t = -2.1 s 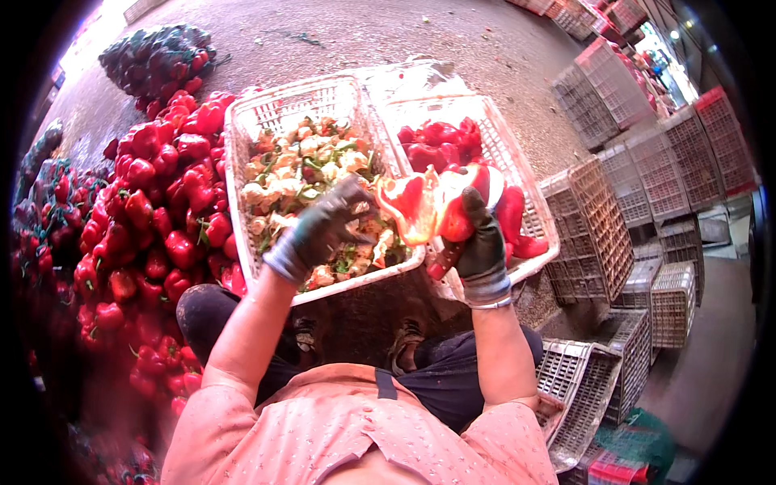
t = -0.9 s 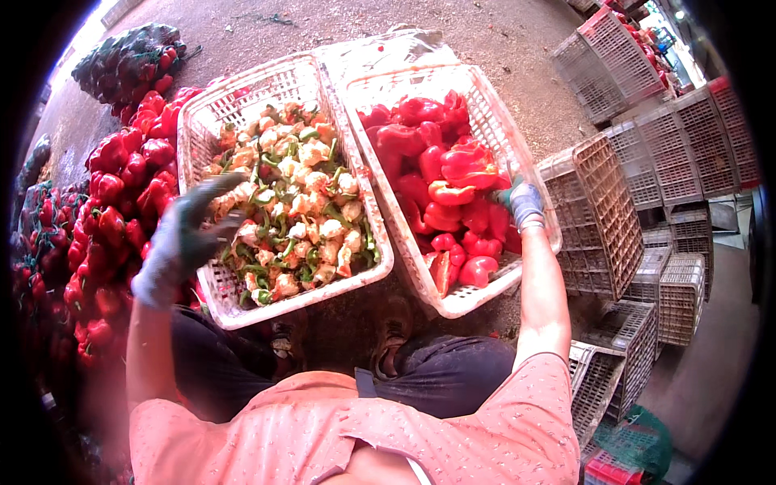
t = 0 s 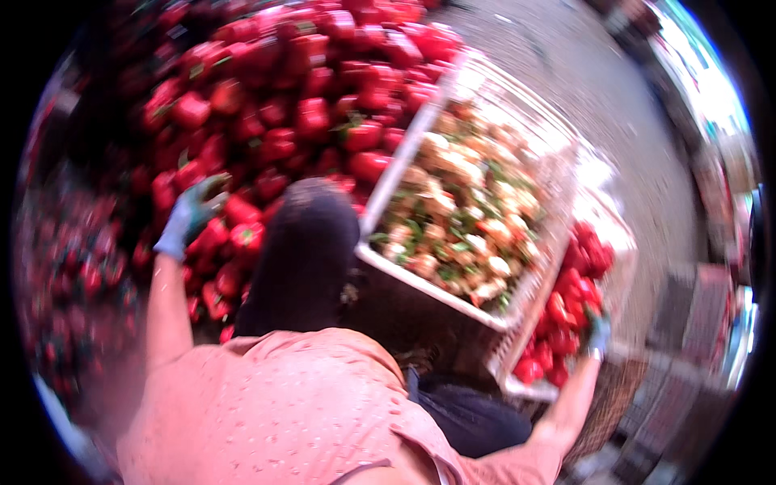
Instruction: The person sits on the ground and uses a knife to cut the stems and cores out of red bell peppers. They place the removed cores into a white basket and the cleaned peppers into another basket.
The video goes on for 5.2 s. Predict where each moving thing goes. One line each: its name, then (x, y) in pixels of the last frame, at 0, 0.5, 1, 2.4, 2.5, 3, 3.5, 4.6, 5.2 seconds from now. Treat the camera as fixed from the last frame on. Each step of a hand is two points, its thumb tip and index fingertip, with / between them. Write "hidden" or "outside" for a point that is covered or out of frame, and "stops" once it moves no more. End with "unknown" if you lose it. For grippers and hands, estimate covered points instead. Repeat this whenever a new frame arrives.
knife with red handle: hidden (594, 379) (431, 368) (486, 321) (489, 323) (500, 334) hidden (533, 319) (474, 326)
red bell pepper: (246, 235) (246, 235) (242, 215) (506, 220) (508, 233) (492, 279) (470, 296) (467, 305) (501, 266)
left hand: (223, 197)/(226, 179) (258, 256)/(234, 223) (246, 216)/(228, 195) (503, 256)/(512, 159) (503, 277)/(520, 195) (476, 292)/(498, 251) (463, 328)/(492, 299) (486, 315)/(510, 292) (515, 269)/(526, 223)
right hand: (589, 307)/(596, 301) (615, 345)/(615, 330) (430, 336)/(425, 323) (462, 263)/(536, 202) (463, 270)/(543, 214) (496, 301)/(510, 263) (549, 318)/(578, 292) (492, 321)/(519, 280) (504, 287)/(502, 269)

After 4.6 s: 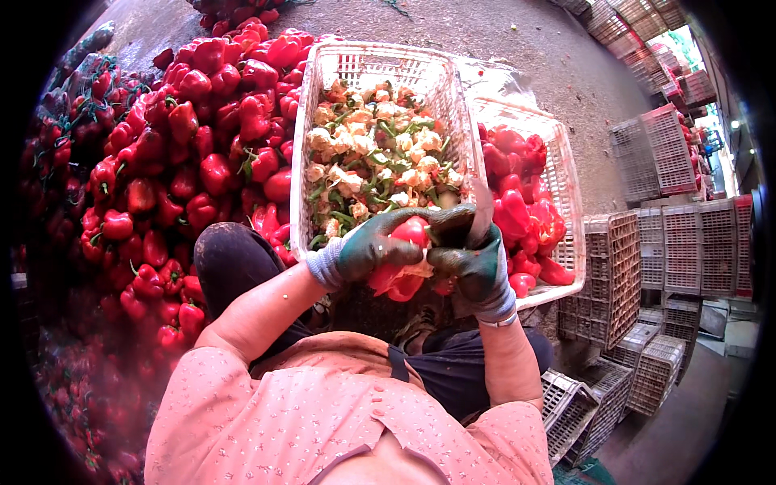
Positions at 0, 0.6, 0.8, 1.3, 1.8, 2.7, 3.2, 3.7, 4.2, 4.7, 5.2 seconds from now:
knife with red handle: (470, 236) (426, 271) (436, 279) (455, 296) (395, 320) (247, 226) (315, 244) (446, 175) (455, 195) (529, 208) (585, 221)
red bell pepper: (404, 256) (417, 206) (513, 215) hidden hidden hidden hidden hidden hidden hidden hidden
long red bell pepper: (195, 290) (195, 290) (195, 290) (195, 290) (183, 304) (127, 205) (243, 149) (389, 211) (414, 226) (415, 216) (378, 174)
left hand: (421, 255)/(441, 224) (423, 202)/(419, 158) (385, 192)/(380, 140) (212, 293)/(211, 268) (221, 304)/(214, 283) (215, 179)/(182, 127) (271, 114)/(268, 95) (410, 207)/(394, 167) (426, 216)/(420, 194) (423, 177)/(427, 181) (393, 138)/(401, 136)
right hand: (432, 258)/(437, 209) (432, 223)/(424, 208) (523, 210)/(522, 197) (448, 266)/(439, 249) (390, 308)/(386, 298) (238, 224)/(225, 215) (317, 256)/(310, 248) (393, 218)/(408, 164) (424, 227)/(415, 187) (402, 242)/(424, 204) (555, 213)/(564, 204)

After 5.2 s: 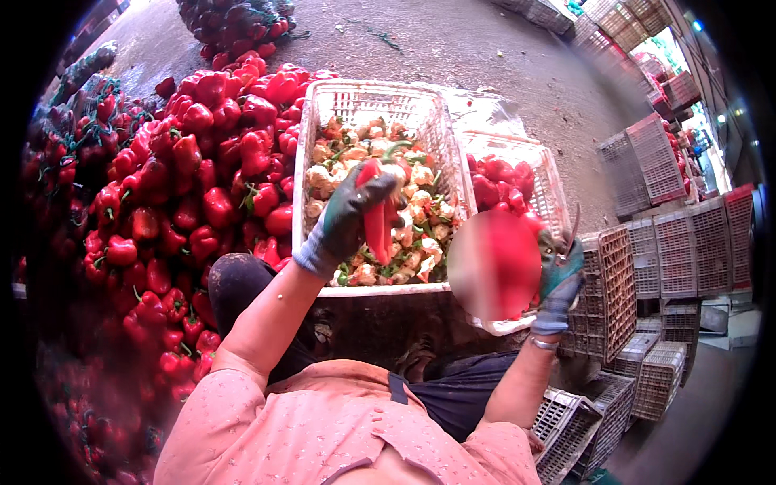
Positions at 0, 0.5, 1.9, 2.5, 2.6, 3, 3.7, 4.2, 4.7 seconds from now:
knife with red handle: (570, 242) (465, 213) (394, 301) (456, 303) (452, 306) (433, 320) (398, 344) (406, 345) (263, 254)
long red bell pepper: (376, 212) (413, 230) (380, 227) (427, 228) (500, 216) (512, 269) stops
large red bell pepper: (240, 298) (240, 298) (240, 298) (240, 298) (240, 298) (240, 298) (247, 292) (234, 298) (161, 268)
left hand: (388, 178)/(395, 175) (430, 228)/(434, 204) (399, 230)/(382, 223) (412, 226)/(404, 186) (379, 225)/(367, 180) (187, 295)/(171, 284) (264, 300)/(263, 270) (243, 290)/(239, 282) (198, 275)/(178, 190)
right hand: (541, 237)/(550, 228) (459, 248)/(473, 212) (376, 299)/(358, 271) (443, 238)/(440, 228) (497, 235)/(496, 229) (561, 245)/(570, 239) (389, 327)/(384, 316) (397, 326)/(390, 310) (239, 260)/(247, 200)

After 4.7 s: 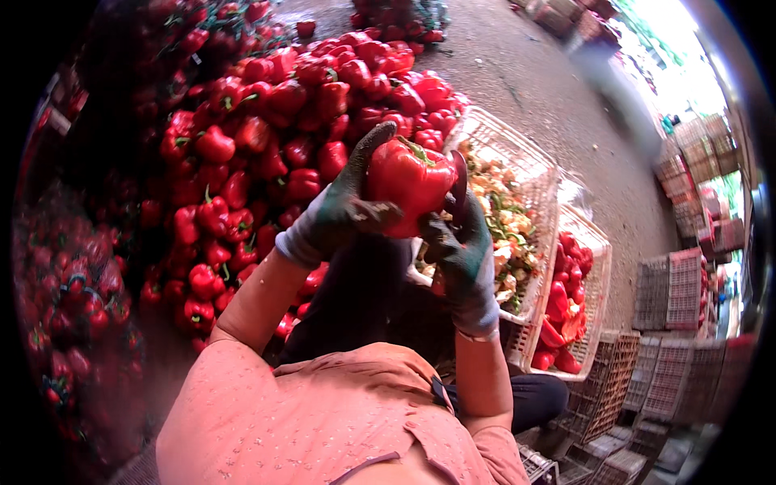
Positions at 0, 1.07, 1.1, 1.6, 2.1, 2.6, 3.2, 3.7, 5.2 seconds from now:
knife with red handle: (451, 224) (503, 279) (501, 279) (459, 274) (435, 270) (472, 270) (490, 228) (498, 233) (487, 245)
large red bell pepper: (411, 184) (500, 239) (501, 240) (503, 235) (488, 233) (482, 236) (479, 245) (476, 246) (470, 248)
left hand: (402, 210)/(391, 127) (490, 235)/(488, 211) (489, 235)/(488, 210) (503, 235)/(501, 211) (491, 209)/(489, 200) (470, 229)/(473, 206) (461, 245)/(472, 222) (461, 240)/(468, 225) (476, 248)/(476, 257)
right hand: (432, 219)/(452, 176) (507, 249)/(494, 251) (505, 250)/(493, 252) (459, 262)/(459, 263) (439, 251)/(437, 253) (464, 270)/(468, 270) (472, 242)/(477, 232) (480, 249)/(480, 239) (468, 273)/(490, 241)

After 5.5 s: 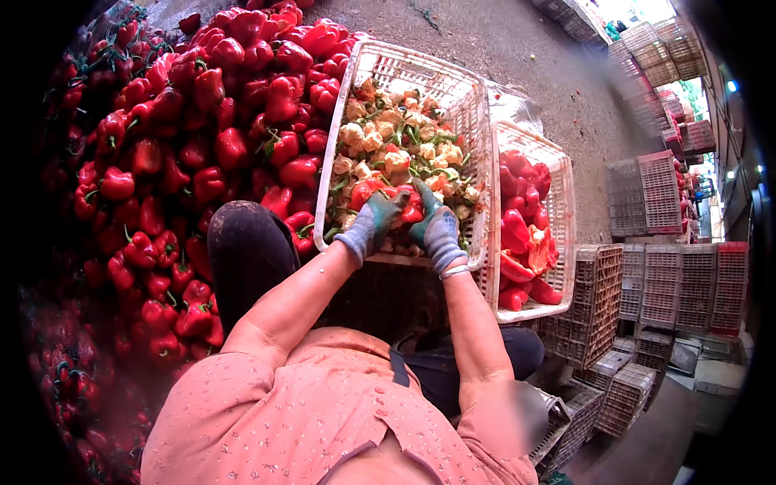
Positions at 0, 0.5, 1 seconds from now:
knife with red handle: (416, 186) (418, 186) (449, 183)
large red bell pepper: (388, 200) (390, 202) (407, 200)
left hand: (405, 192)/(405, 201) (404, 210)/(400, 202) (398, 208)/(388, 197)
right hand: (406, 222)/(416, 181) (412, 221)/(415, 180) (429, 201)/(430, 186)

